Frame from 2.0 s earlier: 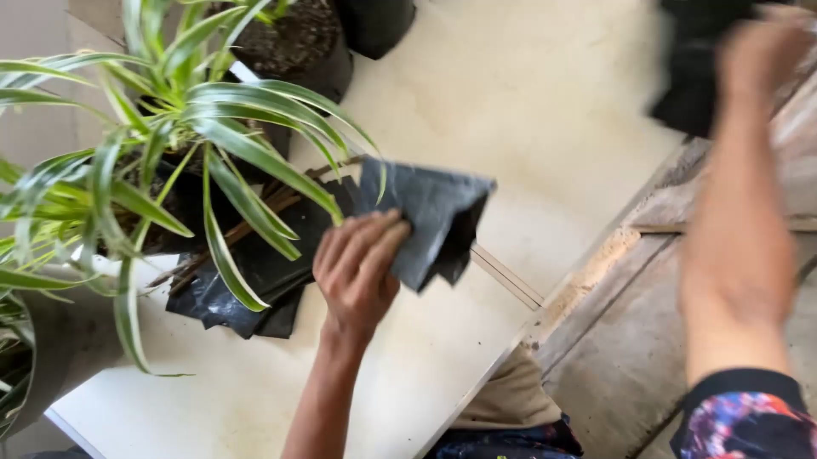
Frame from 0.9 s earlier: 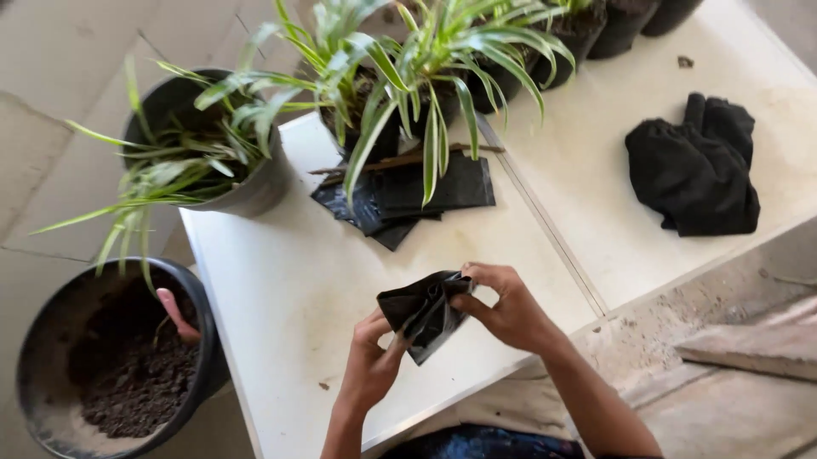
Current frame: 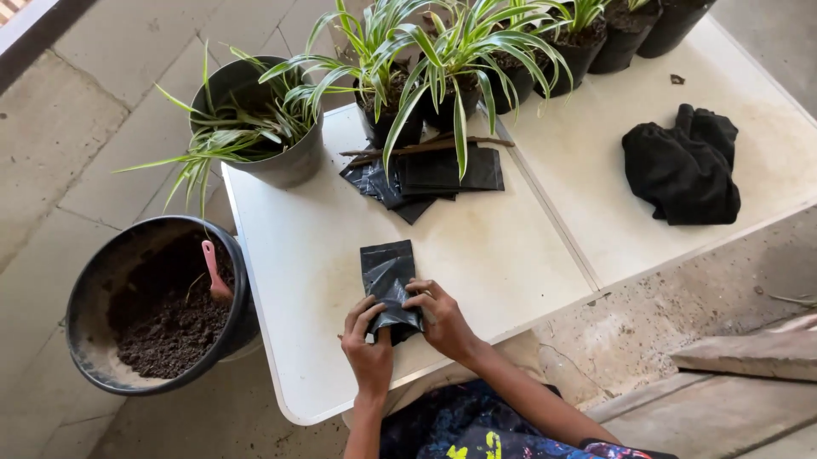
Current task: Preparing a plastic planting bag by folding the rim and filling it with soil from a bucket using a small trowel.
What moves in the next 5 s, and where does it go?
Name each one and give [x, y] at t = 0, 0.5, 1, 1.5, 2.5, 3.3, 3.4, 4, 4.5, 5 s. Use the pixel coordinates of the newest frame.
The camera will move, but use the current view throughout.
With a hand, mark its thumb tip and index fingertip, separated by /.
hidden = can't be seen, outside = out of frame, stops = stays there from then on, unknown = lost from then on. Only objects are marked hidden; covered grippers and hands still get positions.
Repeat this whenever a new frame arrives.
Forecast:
black plastic planting bag: [391, 288] [378, 280] [377, 282] [372, 277] [370, 273] [385, 269] [387, 272] [385, 265] [382, 268] [377, 268]
left hand: [382, 323]/[383, 306] [382, 313]/[379, 304] [382, 320]/[370, 306] [376, 319]/[378, 313] [380, 309]/[381, 307] [377, 305]/[374, 303] [384, 306]/[374, 302] [369, 297]/[378, 307] [360, 302]/[370, 309] [345, 306]/[359, 313]
right hand: [412, 312]/[402, 305] [404, 319]/[397, 306] [416, 306]/[404, 299] [414, 303]/[399, 291] [409, 301]/[407, 295] [416, 284]/[422, 299] [419, 285]/[425, 300] [408, 288]/[411, 288] [410, 300]/[417, 269] [420, 292]/[413, 293]

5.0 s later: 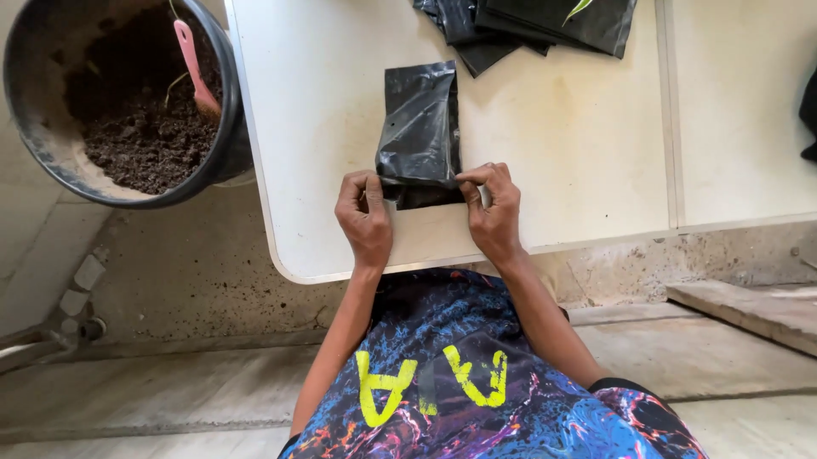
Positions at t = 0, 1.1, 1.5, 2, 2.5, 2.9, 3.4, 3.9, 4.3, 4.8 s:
black plastic planting bag: [420, 135] [441, 135] [441, 130] [457, 132] [453, 137] [458, 137] [457, 131] [442, 132] [477, 120] [441, 127]
left hand: [368, 176]/[384, 188] [399, 188]/[383, 179] [398, 181]/[395, 174] [415, 179]/[416, 175] [414, 178]/[413, 180] [424, 180]/[414, 161] [445, 196]/[416, 163] [423, 160]/[422, 151] [447, 176]/[454, 170] [431, 186]/[442, 179]
right hand: [466, 180]/[457, 180] [500, 164]/[484, 179] [475, 193]/[475, 164] [449, 169]/[446, 163] [444, 173]/[450, 180] [458, 162]/[470, 178] [488, 145]/[473, 166] [468, 159]/[468, 124] [480, 166]/[478, 165] [473, 177]/[473, 182]

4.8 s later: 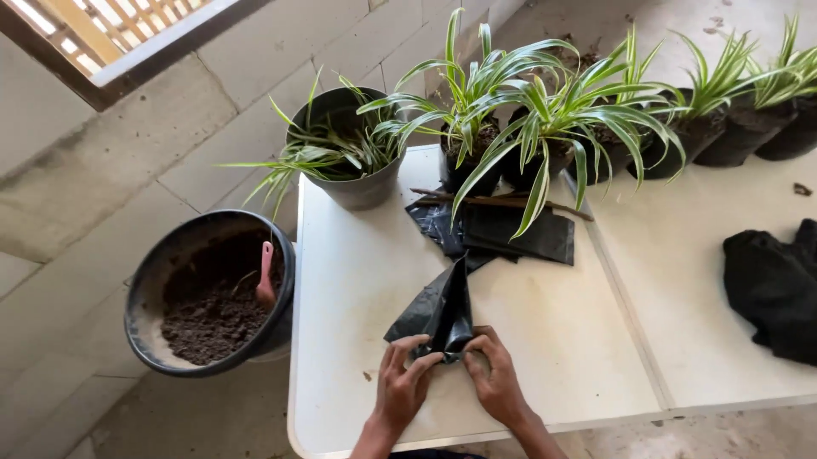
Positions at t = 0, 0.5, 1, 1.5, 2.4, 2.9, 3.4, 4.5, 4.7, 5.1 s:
black plastic planting bag: [437, 312] [431, 316] [435, 322] [440, 318] [456, 318] [444, 315] [436, 315] [440, 314] [444, 316] [454, 308]
left hand: [429, 359]/[438, 353] [433, 363]/[435, 357] [431, 361]/[432, 360] [431, 357]/[431, 354] [430, 358]/[425, 361] [400, 341]/[408, 352] [397, 342]/[404, 355] [403, 352]/[406, 359] [410, 358]/[411, 362] [425, 353]/[405, 331]
right hand: [464, 352]/[464, 356] [458, 360]/[454, 353] [468, 351]/[471, 370] [464, 356]/[463, 338] [498, 337]/[494, 359] [492, 339]/[484, 334] [457, 352]/[457, 333] [459, 352]/[453, 352] [466, 350]/[463, 359] [482, 345]/[476, 355]

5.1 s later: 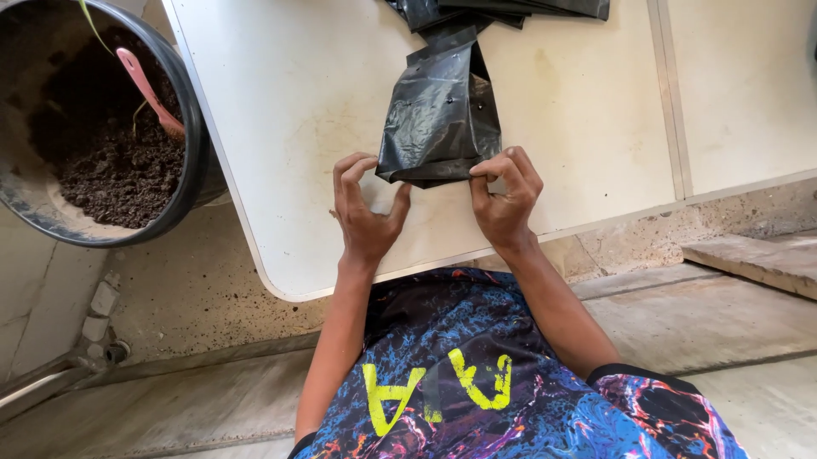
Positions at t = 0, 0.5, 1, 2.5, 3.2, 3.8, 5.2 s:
black plastic planting bag: [439, 115] [398, 133] [391, 152] [392, 156] [384, 152] [388, 149] [398, 145]
left hand: [405, 181]/[374, 158] [361, 182]/[355, 171] [383, 180]/[384, 175] [359, 198]/[355, 179] [347, 196]/[340, 176] [330, 198]/[326, 181] [341, 186]/[332, 168]
right hand: [479, 160]/[472, 175] [440, 202]/[441, 180] [396, 176]/[392, 174] [415, 192]/[399, 166] [427, 171]/[423, 141] [452, 167]/[446, 134] [464, 161]/[466, 138]

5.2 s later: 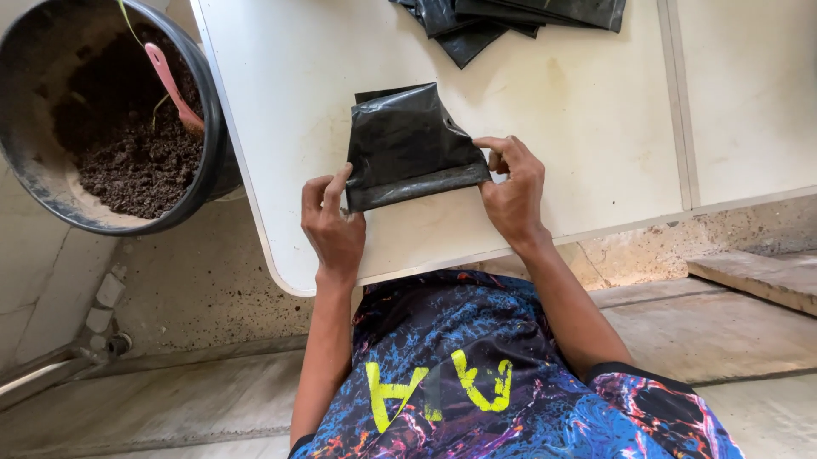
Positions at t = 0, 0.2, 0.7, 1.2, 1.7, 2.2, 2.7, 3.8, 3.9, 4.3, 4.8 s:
black plastic planting bag: [411, 147] [413, 149] [413, 161] [413, 162] [416, 157] [417, 165] [414, 153] [411, 157] stops
left hand: [354, 185]/[347, 165] [367, 189]/[360, 175] [387, 209]/[383, 196] [371, 197]/[375, 202] [369, 187]/[366, 183] [362, 189]/[375, 197] [433, 194]/[436, 171] [383, 162]/[398, 149] [384, 162]/[398, 149] [408, 168]/[417, 163] [413, 174]/[424, 169]
right hand: [475, 164]/[478, 142] [465, 166]/[469, 139] [459, 191]/[455, 181] [465, 183]/[469, 186] [475, 160]/[478, 183] [473, 159]/[481, 190] [462, 156]/[471, 182] [465, 171]/[451, 149] [466, 169]/[450, 147] [455, 169]/[454, 133] [445, 162]/[465, 124]

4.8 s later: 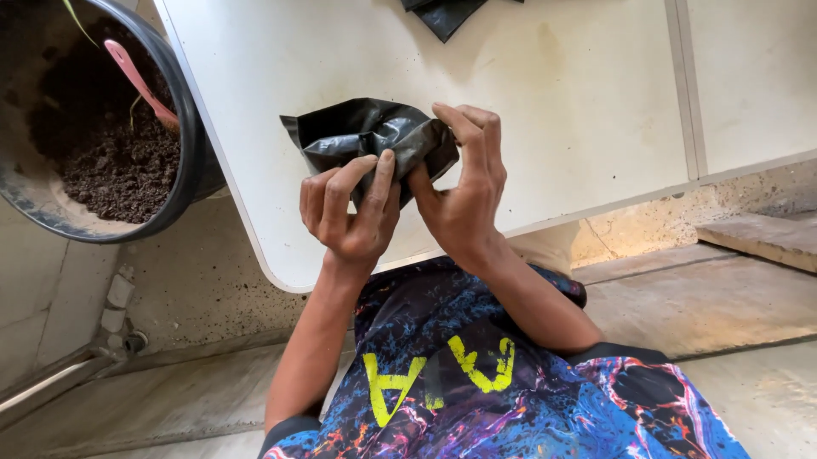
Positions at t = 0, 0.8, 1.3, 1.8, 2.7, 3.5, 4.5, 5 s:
black plastic planting bag: [377, 143] [365, 149] [367, 164] [363, 171] [356, 161] [386, 140] [390, 149] [395, 150]
left hand: [385, 162]/[397, 156] [348, 154]/[362, 141] [320, 155]/[346, 141] [312, 166]/[334, 153] [335, 178]/[348, 169] [357, 191]/[372, 188] [367, 184]/[367, 174] [371, 175]/[376, 203]
right hand: [421, 146]/[437, 103] [422, 149]/[416, 148] [420, 160]/[407, 180] [413, 163]/[421, 191] [415, 186]/[409, 146] [439, 161]/[424, 150] [401, 195]/[403, 175] [424, 167]/[435, 175]

